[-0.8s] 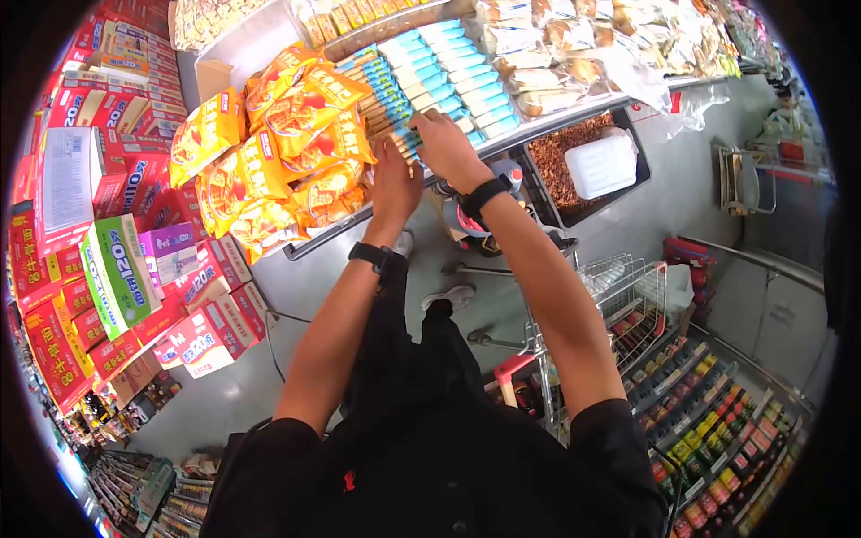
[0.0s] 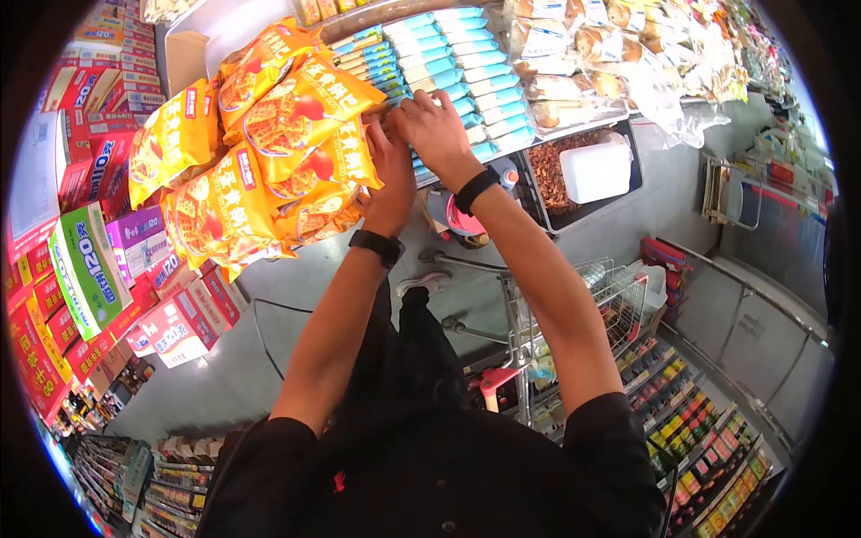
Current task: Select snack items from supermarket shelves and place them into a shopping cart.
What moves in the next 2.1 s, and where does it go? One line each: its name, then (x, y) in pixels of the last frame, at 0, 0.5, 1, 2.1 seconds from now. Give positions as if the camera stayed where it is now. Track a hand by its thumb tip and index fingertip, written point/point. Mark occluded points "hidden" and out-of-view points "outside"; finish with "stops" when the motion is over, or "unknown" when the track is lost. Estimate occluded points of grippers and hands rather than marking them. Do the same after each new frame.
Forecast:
stack of blue and yellow snack packets: (391, 116) (556, 219) (590, 391) (593, 363)
left hand: (398, 145)/(394, 116) (527, 219)/(556, 191) (592, 393)/(596, 375) (585, 367)/(586, 360)
right hand: (408, 127)/(405, 118) (560, 241)/(581, 217) (586, 403)/(582, 393) (590, 370)/(592, 370)

